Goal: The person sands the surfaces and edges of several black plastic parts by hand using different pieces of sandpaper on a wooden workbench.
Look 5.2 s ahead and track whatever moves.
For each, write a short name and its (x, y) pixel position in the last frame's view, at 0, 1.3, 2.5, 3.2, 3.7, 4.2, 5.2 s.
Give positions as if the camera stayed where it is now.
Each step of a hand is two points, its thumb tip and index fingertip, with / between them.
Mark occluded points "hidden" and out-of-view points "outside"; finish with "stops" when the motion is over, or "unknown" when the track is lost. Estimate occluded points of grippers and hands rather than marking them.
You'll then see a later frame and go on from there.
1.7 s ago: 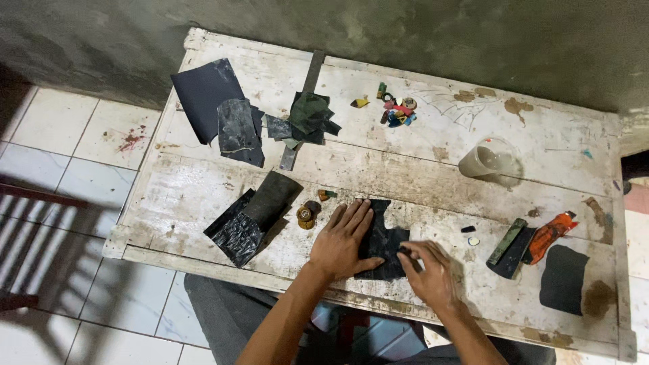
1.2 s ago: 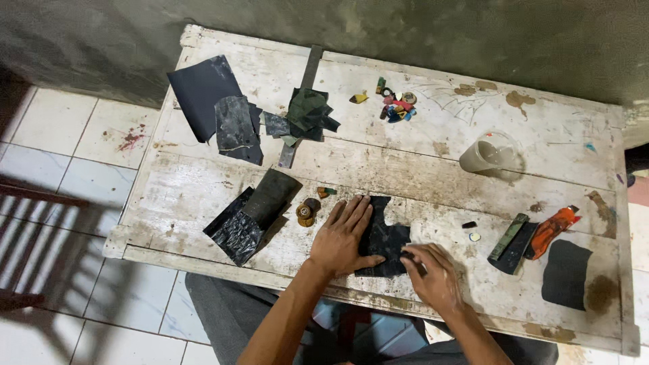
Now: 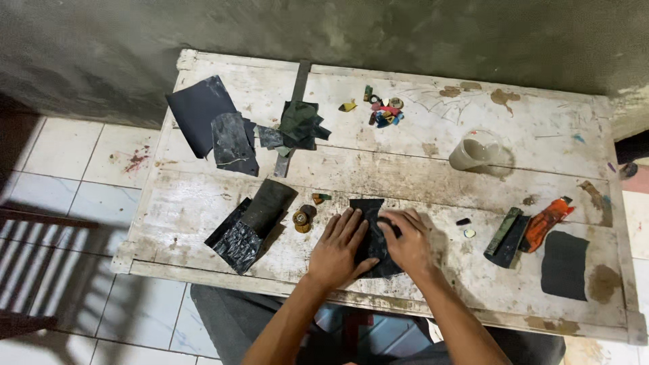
notched black sandpaper with green back: (373, 239) (373, 242) (377, 245) (414, 248) (399, 258) (405, 264) (395, 258)
small black plastic part: (385, 221) (400, 231) hidden hidden hidden (449, 259) (452, 272)
left hand: (379, 263)/(367, 223) (364, 240)/(362, 208) (369, 212)/(363, 189) (401, 249)/(402, 244) (385, 318)/(389, 313) (375, 314)/(385, 308) (349, 285)/(348, 284)
right hand: (380, 218)/(380, 210) (397, 235)/(395, 225) (400, 238)/(406, 222) (409, 243)/(410, 240) (420, 246)/(422, 229) (419, 273)/(442, 242) (455, 260)/(442, 259)

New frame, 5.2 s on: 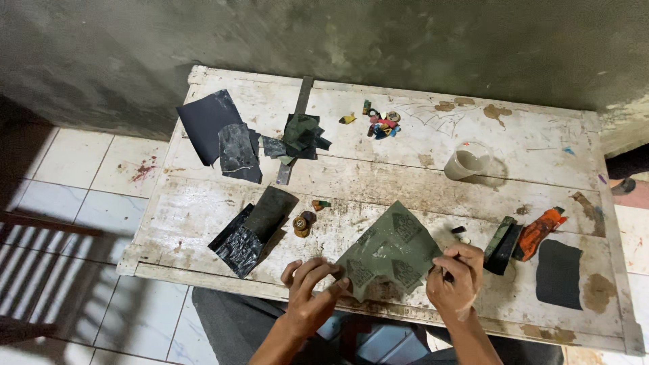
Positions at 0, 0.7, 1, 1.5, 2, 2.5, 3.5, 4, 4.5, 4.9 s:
notched black sandpaper with green back: (389, 255) (397, 281) (403, 281) (408, 282) (407, 281) (413, 311) stops
small black plastic part: (447, 274) (441, 257) (442, 258) (441, 260) (440, 261) hidden hidden hidden hidden hidden
worn green-backed sandpaper piece: (235, 148) (232, 142) (233, 140) (241, 135) (338, 208) (376, 277) (381, 276) (378, 247) (372, 230) (356, 219)
gray-backed sandpaper piece: (249, 173) (251, 158) (250, 155) (250, 148) (324, 176) (350, 234) (359, 245) (314, 216) (298, 204) (332, 230)
left hand: (347, 284)/(346, 282) (249, 153)/(222, 159) (246, 159)/(223, 162) (228, 154)/(223, 142) (298, 192)/(301, 203) (336, 264)/(338, 260) (328, 252)/(330, 253) (290, 244)/(289, 236) (294, 233)/(289, 233) (344, 243)/(342, 236)
right hand: (450, 262)/(437, 260) (431, 252)/(436, 248) (433, 253)/(436, 250) (433, 254)/(437, 251) (429, 255)/(434, 249) (440, 240)/(405, 239) (402, 250)/(405, 254) (411, 251)/(411, 246) (401, 254)/(400, 251) (364, 248)/(360, 247)

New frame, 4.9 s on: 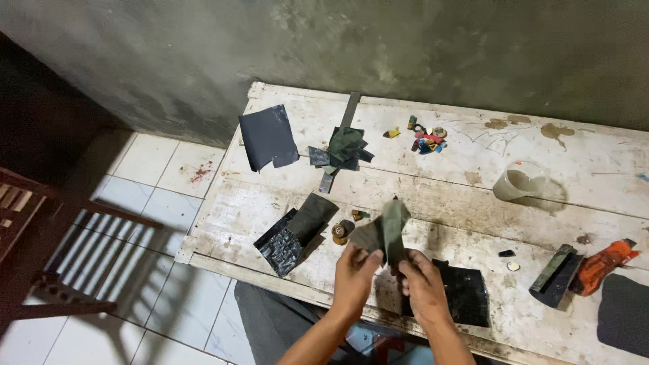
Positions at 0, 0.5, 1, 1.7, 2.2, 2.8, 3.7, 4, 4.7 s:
worn green-backed sandpaper piece: (393, 229) (408, 227) (425, 228) (440, 228) (436, 228) (436, 231) (357, 158) (334, 156) (336, 154)
gray-backed sandpaper piece: (369, 237) (385, 242) (397, 241) (412, 239) (408, 240) (408, 242) (374, 168) (357, 166) (357, 169)
large dark blue-gray sandpaper sheet: (268, 137) (268, 137) (278, 118) (365, 175) (273, 120) (278, 151) stops
small square worn sandpaper: (318, 157) (318, 157) (318, 157) (318, 157) (318, 157) (326, 151) (340, 140) (376, 172) (393, 199)
left hand: (380, 252)/(379, 245) (260, 167)/(243, 171) (269, 142)/(269, 138) (334, 211)/(342, 204) (254, 158)/(249, 155) (317, 162)/(323, 141) (331, 153)/(331, 148) (360, 184)/(358, 177) (371, 194)/(373, 189)
right hand: (400, 260)/(396, 259) (415, 257)/(432, 271) (426, 261)/(443, 272) (439, 259)/(449, 274) (436, 261)/(444, 273) (437, 262)/(446, 278) (360, 182)/(374, 180) (382, 185)/(384, 200) (410, 218)/(409, 202)

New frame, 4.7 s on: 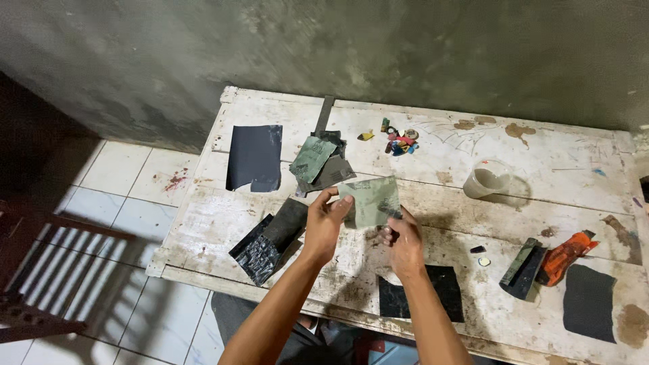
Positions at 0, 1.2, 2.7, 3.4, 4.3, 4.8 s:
notched black sandpaper with green back: (431, 292) (431, 292) (428, 295) (433, 294) (276, 235) (259, 232)
small square worn sandpaper: (370, 201) (373, 216) (426, 255) (449, 248) (462, 259) (427, 271)
left hand: (348, 197)/(350, 191) (363, 191)/(373, 187) (394, 324)/(400, 315) (393, 302)/(401, 281) (285, 234)/(279, 232) (346, 274)/(347, 248)
right hand: (388, 218)/(386, 203) (380, 236)/(373, 244) (445, 262)/(453, 263) (466, 260)/(471, 272) (472, 274)/(482, 273) (443, 291)/(447, 292)

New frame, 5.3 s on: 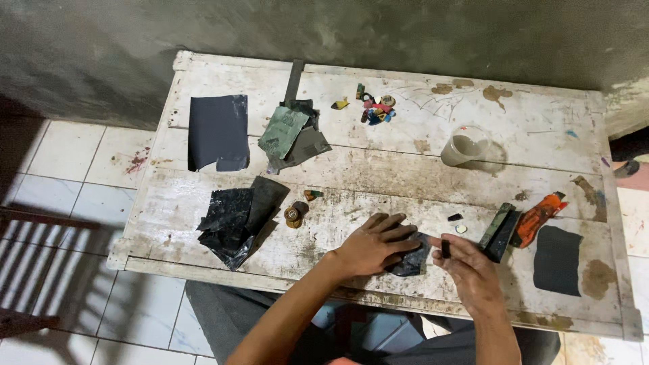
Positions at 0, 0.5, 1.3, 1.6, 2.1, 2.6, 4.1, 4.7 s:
small black plastic part: (445, 247) (415, 252) (410, 260) (415, 270) (417, 273) (418, 271) (422, 271) (414, 254)
small square worn sandpaper: (411, 254) (397, 246) (394, 244) stops
left hand: (400, 260)/(420, 243) (391, 255)/(390, 229) (386, 269)/(388, 247) (393, 299)/(394, 256) (387, 320)/(398, 263) stops
right hand: (443, 260)/(442, 239) (407, 253)/(406, 240) (399, 253)/(399, 252) (402, 261)/(405, 259) (406, 264)/(408, 266) (405, 261)/(407, 260) (412, 265)/(409, 254) (404, 248)/(403, 238)

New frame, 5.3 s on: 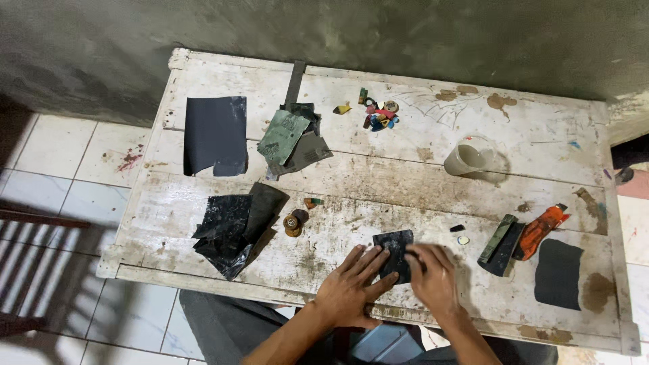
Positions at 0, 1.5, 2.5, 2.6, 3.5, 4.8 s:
small black plastic part: (418, 261) (413, 254) (411, 246) (412, 264) (410, 247) (412, 247)

